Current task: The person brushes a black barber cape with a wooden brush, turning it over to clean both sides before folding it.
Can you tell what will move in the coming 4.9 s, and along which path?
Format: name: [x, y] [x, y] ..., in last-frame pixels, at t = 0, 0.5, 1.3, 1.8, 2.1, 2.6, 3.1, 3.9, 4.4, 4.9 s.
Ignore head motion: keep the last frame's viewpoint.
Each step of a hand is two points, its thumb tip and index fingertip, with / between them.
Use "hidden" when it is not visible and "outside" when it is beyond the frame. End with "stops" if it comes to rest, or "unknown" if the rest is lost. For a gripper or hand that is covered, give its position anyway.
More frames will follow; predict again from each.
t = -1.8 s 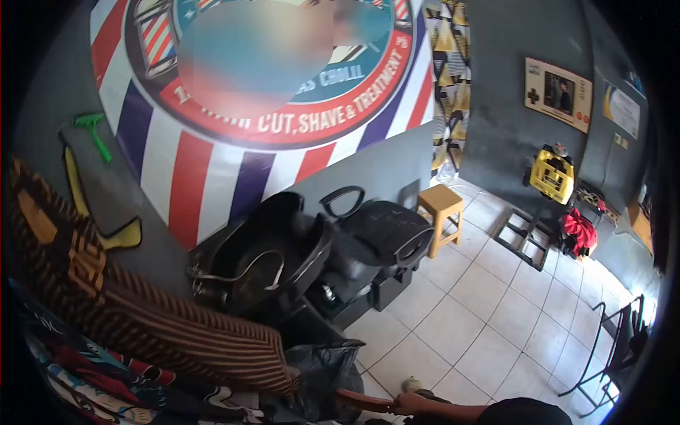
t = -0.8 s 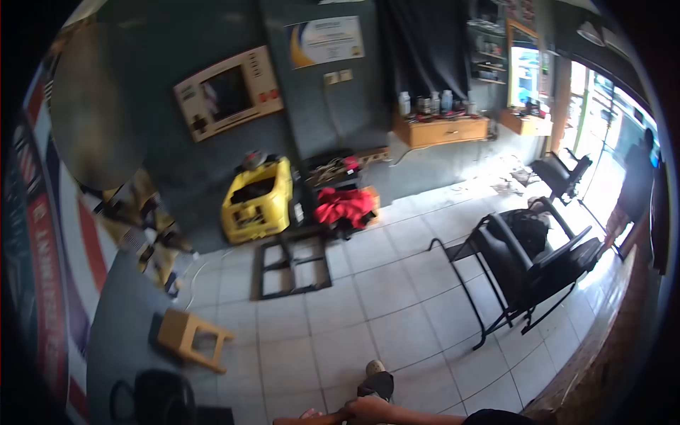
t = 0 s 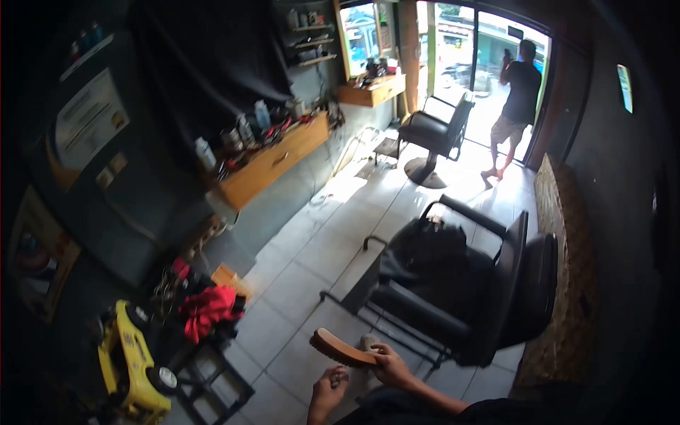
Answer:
wooden brush: [343, 350] [429, 245] [363, 225] [330, 239] [287, 321] [267, 374] [289, 363] [251, 276] [257, 212] [294, 308]
black barber cape with straps: [430, 248] [430, 248] [375, 263] [314, 291] [320, 352] [281, 402] [329, 409] [278, 340] [261, 301] [224, 299]
left hand: [346, 377]/[341, 366] [412, 275]/[410, 266] [406, 276]/[399, 268] [334, 286]/[323, 278] [299, 365]/[292, 357] outside/[250, 414] outside/[286, 413] [241, 326]/[240, 328] [236, 287]/[236, 289] [193, 279]/[201, 289]
right hand: [373, 366]/[366, 354] [442, 266]/[441, 249] [385, 246]/[381, 238] [354, 262]/[348, 243] [318, 356]/[308, 333] [302, 391]/[303, 385] [313, 395]/[315, 384] [274, 297]/[271, 298] [268, 233]/[274, 239] [303, 308]/[313, 311]

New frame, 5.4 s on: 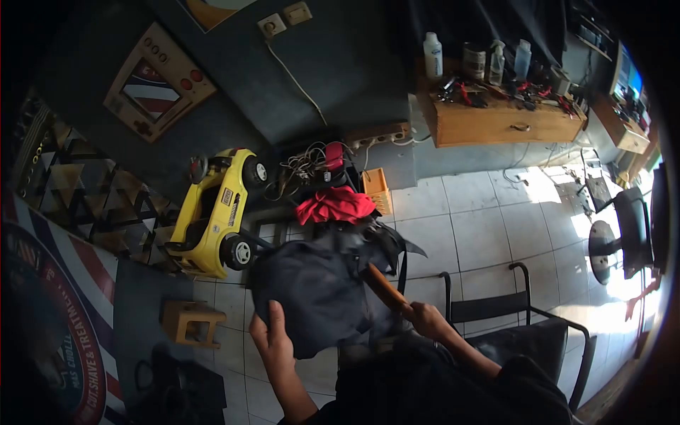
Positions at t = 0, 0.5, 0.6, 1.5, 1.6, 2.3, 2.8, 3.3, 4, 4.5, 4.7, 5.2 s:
wooden brush: [386, 289] [380, 297] [398, 287] [312, 277] [237, 399] outside outside outside [284, 398] outside outside outside
black barber cape with straps: [319, 295] [314, 331] [303, 334] [324, 367] [336, 340] [286, 413] outside outside outside outside outside outside
left hand: [272, 302]/[285, 300] [277, 318]/[288, 322] [255, 331]/[266, 332] [291, 369]/[297, 370] [304, 367]/[312, 365] [298, 405]/[298, 392] [300, 418]/[308, 404] outside/[260, 419] outside outside outside outside
right hand: [402, 309]/[409, 314] [400, 309]/[407, 309] [411, 306]/[418, 314] [345, 322]/[340, 318] [304, 407]/[294, 397] outside outside outside [317, 418]/[303, 410] outside outside [350, 411]/[353, 405]

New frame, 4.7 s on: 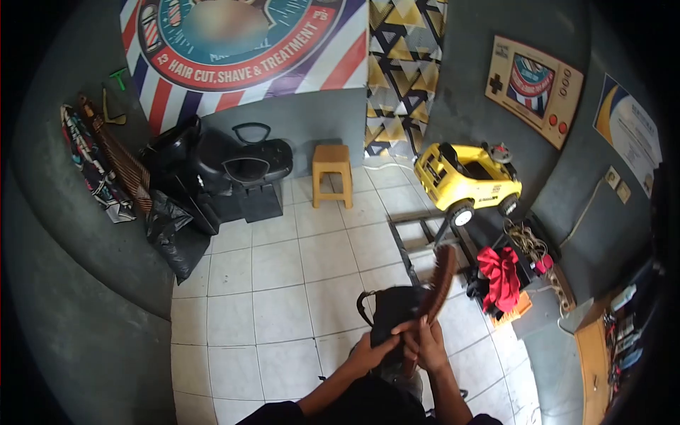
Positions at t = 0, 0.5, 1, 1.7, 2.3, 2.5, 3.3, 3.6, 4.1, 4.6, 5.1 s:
wooden brush: [435, 289] [394, 298] [348, 305] [405, 278] [445, 299] [449, 272] [459, 284] [439, 370] [480, 278] [461, 269] [447, 262]
black barber cape with straps: [396, 319] [363, 292] [351, 271] [412, 262] [466, 250] [480, 259] [500, 269] [505, 256] [511, 275] [491, 228] [467, 184]
left hand: [398, 333]/[400, 331] [352, 281]/[358, 273] [332, 253]/[322, 253] [398, 240]/[404, 246] [458, 236]/[448, 239] [480, 254]/[459, 251] [495, 257]/[479, 256] [501, 229]/[486, 230] [504, 259]/[496, 261] unknown
right hand: [420, 320]/[410, 320] [397, 366]/[399, 366] [372, 323]/[378, 299] [403, 302]/[416, 285] [448, 322]/[452, 307] [460, 291]/[466, 274] [465, 304]/[469, 290] [443, 377]/[443, 374] [490, 307]/[492, 292] unknown

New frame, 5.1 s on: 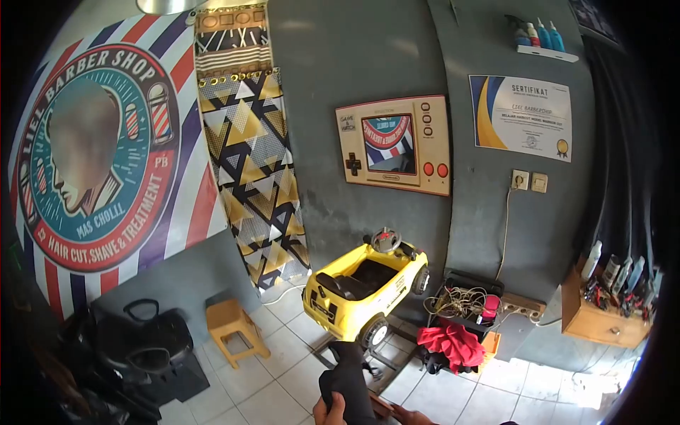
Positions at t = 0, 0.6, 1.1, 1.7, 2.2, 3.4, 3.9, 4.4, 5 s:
wooden brush: [382, 407] [456, 357] [442, 387] [442, 387] [485, 298] [452, 398] [450, 341] [479, 319] [461, 378]
black barber cape with straps: [347, 385] [416, 367] [462, 319] [493, 270] [503, 274] [497, 279] [512, 282] [506, 291] [482, 308]
left hand: [335, 392]/[344, 386] [397, 366]/[402, 367] [424, 301]/[417, 297] [476, 244]/[468, 239] [497, 262]/[494, 259] [487, 254]/[480, 250] [507, 268]/[498, 261] [503, 285]/[492, 282] [476, 310]/[462, 309]
right hand: [392, 416]/[394, 406] [434, 381]/[441, 370] [457, 401]/[460, 399] [452, 388]/[457, 383] [485, 314]/[475, 319] [469, 400]/[474, 405] [463, 359]/[460, 356] [492, 336]/[484, 341] [470, 386]/[468, 397]

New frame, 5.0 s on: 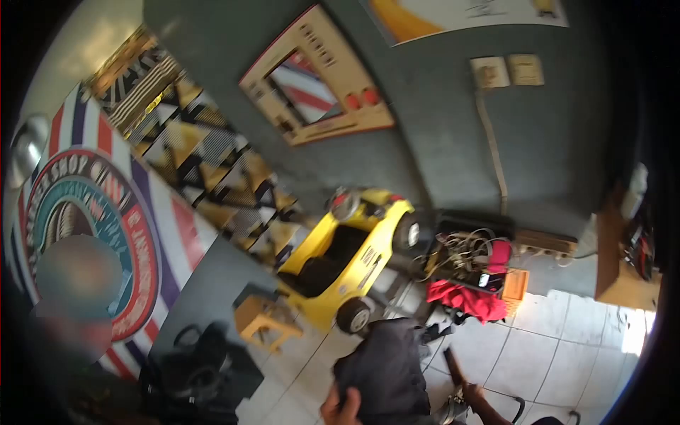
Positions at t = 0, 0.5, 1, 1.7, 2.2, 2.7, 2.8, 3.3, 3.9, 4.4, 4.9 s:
wooden brush: [455, 369] [400, 381] hidden hidden outside [402, 408] [366, 397] [404, 421] [301, 403] [381, 420] hidden
black barber cape with straps: [385, 374] outside hidden hidden outside outside outside outside outside [262, 422] [259, 419]
left hand: [353, 390]/[350, 373] outside/[329, 417] unknown
right hand: [462, 381]/[463, 391] [404, 395]/[408, 391] unknown

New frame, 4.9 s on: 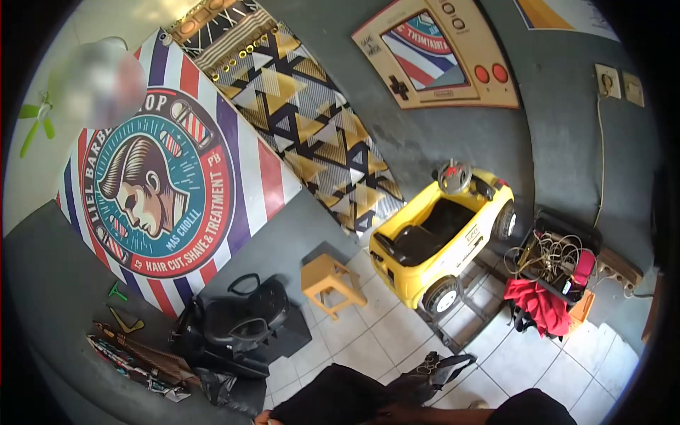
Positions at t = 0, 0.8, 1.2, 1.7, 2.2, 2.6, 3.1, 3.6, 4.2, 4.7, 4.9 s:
wooden brush: hidden hidden outside [369, 418] outside outside outside outside outside outside outside
black barber cape with straps: [345, 396] [352, 408] [363, 413] outside outside outside outside outside outside outside outside
left hand: [275, 421]/[274, 414] [292, 419]/[289, 412] [298, 424]/[292, 418] outside outside outside outside outside outside outside outside
right hand: [378, 424]/[374, 414] outside outside outside outside outside outside outside outside outside outside

